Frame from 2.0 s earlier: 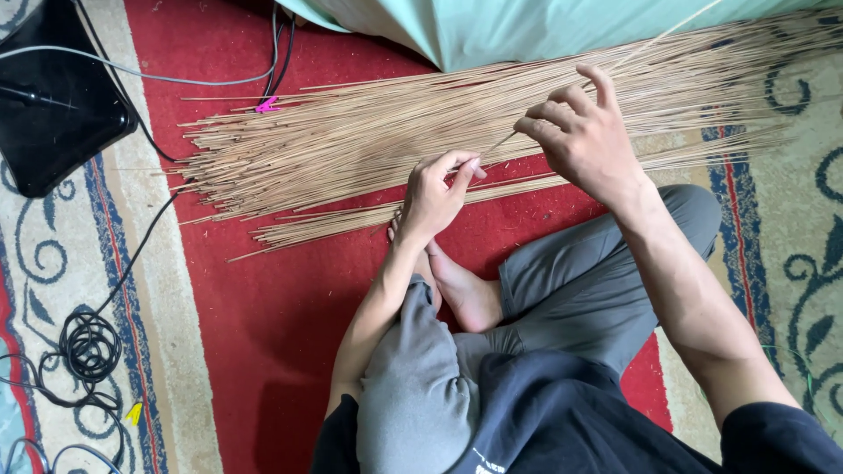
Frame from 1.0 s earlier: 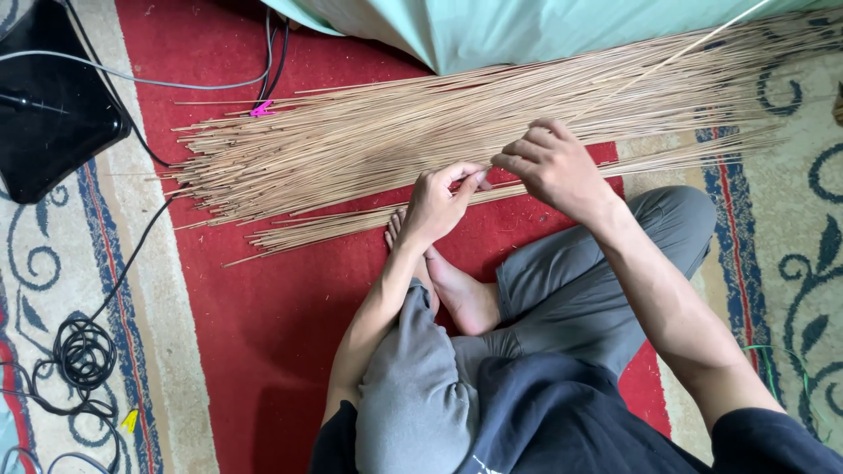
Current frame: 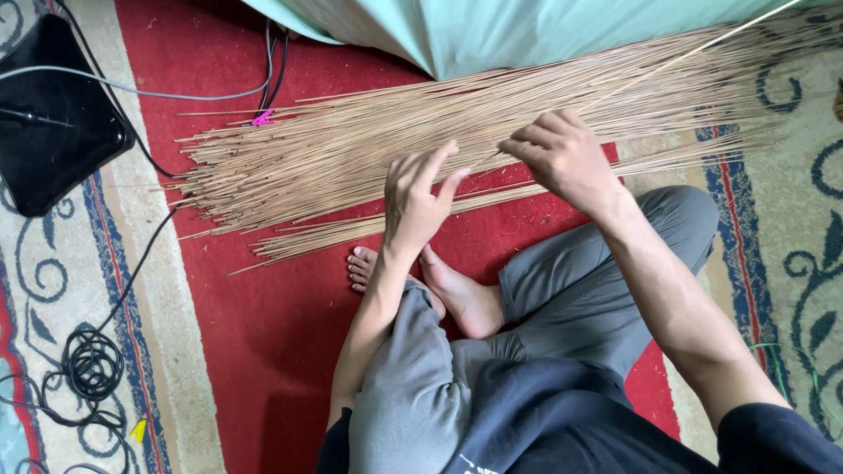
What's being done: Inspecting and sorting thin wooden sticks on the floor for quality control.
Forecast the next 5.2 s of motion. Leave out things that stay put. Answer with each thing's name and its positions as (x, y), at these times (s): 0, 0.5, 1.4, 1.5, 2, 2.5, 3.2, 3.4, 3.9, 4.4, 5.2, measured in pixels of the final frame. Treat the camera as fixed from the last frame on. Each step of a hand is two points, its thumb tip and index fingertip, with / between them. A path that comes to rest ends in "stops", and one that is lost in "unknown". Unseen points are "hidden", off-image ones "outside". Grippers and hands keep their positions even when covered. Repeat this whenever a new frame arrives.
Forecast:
thin wooden stick: (560, 125) (545, 140) (524, 156) (510, 160) (510, 160) (501, 172) (486, 177) (480, 181) (495, 180) (499, 192) hidden
left hand: (464, 169)/(459, 144) (444, 174)/(452, 168) (433, 177)/(437, 175) (436, 177)/(440, 176) (455, 182)/(458, 180) (447, 191)/(449, 191) (423, 197)/(426, 199) (428, 194)/(430, 197) (460, 194)/(460, 195) (441, 197)/(444, 192) (442, 210)/(450, 199)
right hand: (523, 142)/(508, 150) (486, 160)/(468, 163) (490, 161)/(483, 164) (492, 160)/(486, 163) (480, 171)/(479, 174) (519, 168)/(517, 171) (614, 137)/(599, 138) (609, 131)/(592, 126) (568, 135)/(595, 102) (566, 175)/(550, 168) (551, 179)/(549, 166)

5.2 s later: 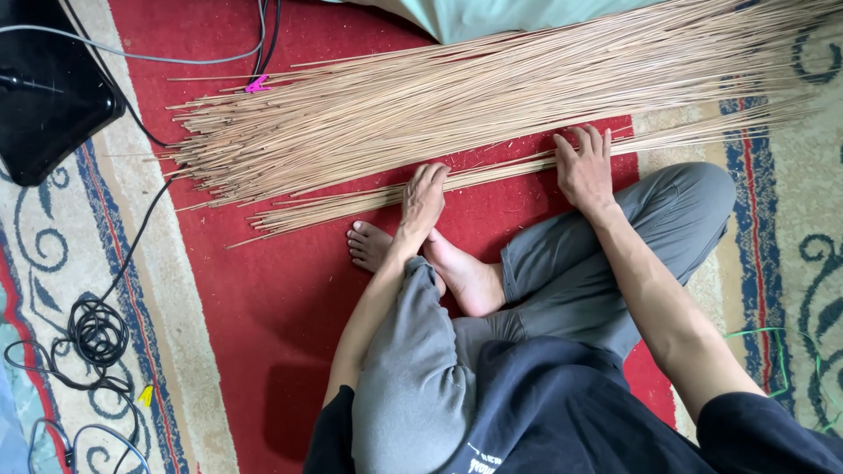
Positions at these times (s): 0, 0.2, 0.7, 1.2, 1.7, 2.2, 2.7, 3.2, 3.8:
thin wooden stick: hidden hidden hidden hidden (480, 100) (486, 84) (488, 134) (493, 143) (492, 140)
left hand: (441, 182)/(449, 171) (455, 194)/(456, 170) (445, 198)/(452, 184) (453, 143)/(450, 128) (445, 135)/(443, 120) (438, 102)/(451, 90) (460, 143)/(477, 134) (455, 162)/(472, 152) (463, 152)/(474, 148)
right hand: (557, 151)/(555, 137) (535, 170)/(545, 145) (544, 168)/(540, 164) (518, 131)/(520, 109) (504, 112)/(507, 86) (524, 85)/(508, 72) (512, 132)/(493, 130) (554, 132)/(534, 128) (610, 90)/(586, 88)

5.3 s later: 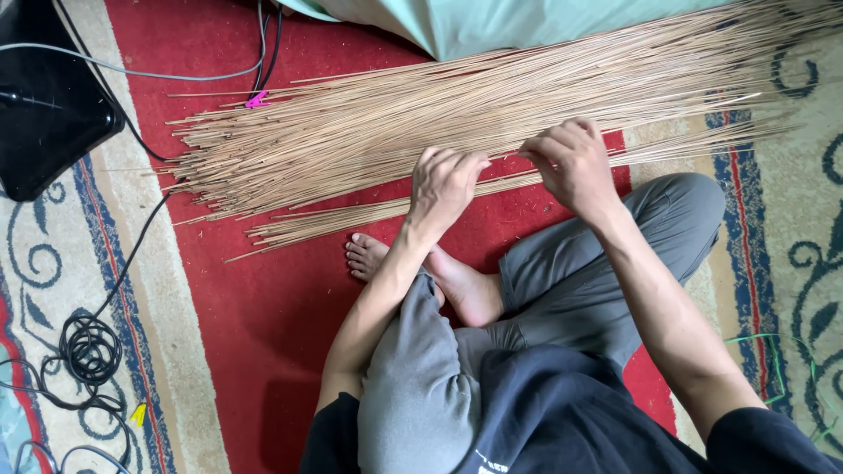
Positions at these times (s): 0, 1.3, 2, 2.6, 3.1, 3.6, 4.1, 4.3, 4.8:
thin wooden stick: (507, 154) (523, 152) (523, 150) (526, 144) (530, 135) (540, 136) (526, 108) (528, 95) (534, 130)
left hand: (483, 165)/(486, 162) (487, 170)/(494, 164) (482, 174)/(488, 169) (458, 169)/(470, 162) (460, 169)/(474, 158) (468, 168)/(477, 161) (470, 156)/(478, 149) (461, 154)/(475, 150) (465, 167)/(474, 165)
right hand: (525, 152)/(526, 151) (522, 151)/(526, 149) (505, 157)/(508, 157) (531, 141)/(531, 141) (493, 158)/(490, 143) (510, 144)/(504, 140) (512, 115)/(498, 114) (531, 124)/(556, 115) (529, 131)/(525, 132)

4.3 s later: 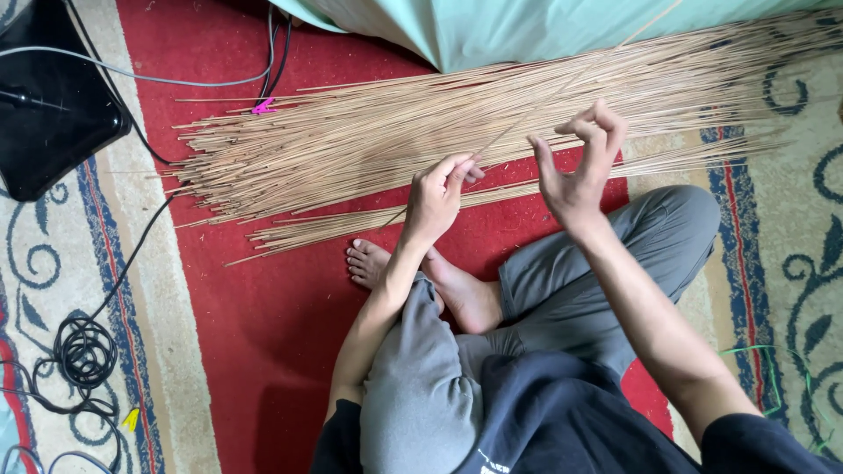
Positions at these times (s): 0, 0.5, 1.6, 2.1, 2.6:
thin wooden stick: (533, 108) (538, 142) (535, 159) (536, 151) (539, 147)
left hand: (467, 163)/(481, 160) (471, 176)/(479, 174) (457, 186)/(468, 184) (472, 178)/(479, 177) (456, 176)/(464, 172)
right hand: (536, 136)/(560, 128) (534, 143)/(529, 143) (491, 172)/(492, 177) (485, 167)/(486, 171) (541, 136)/(537, 141)

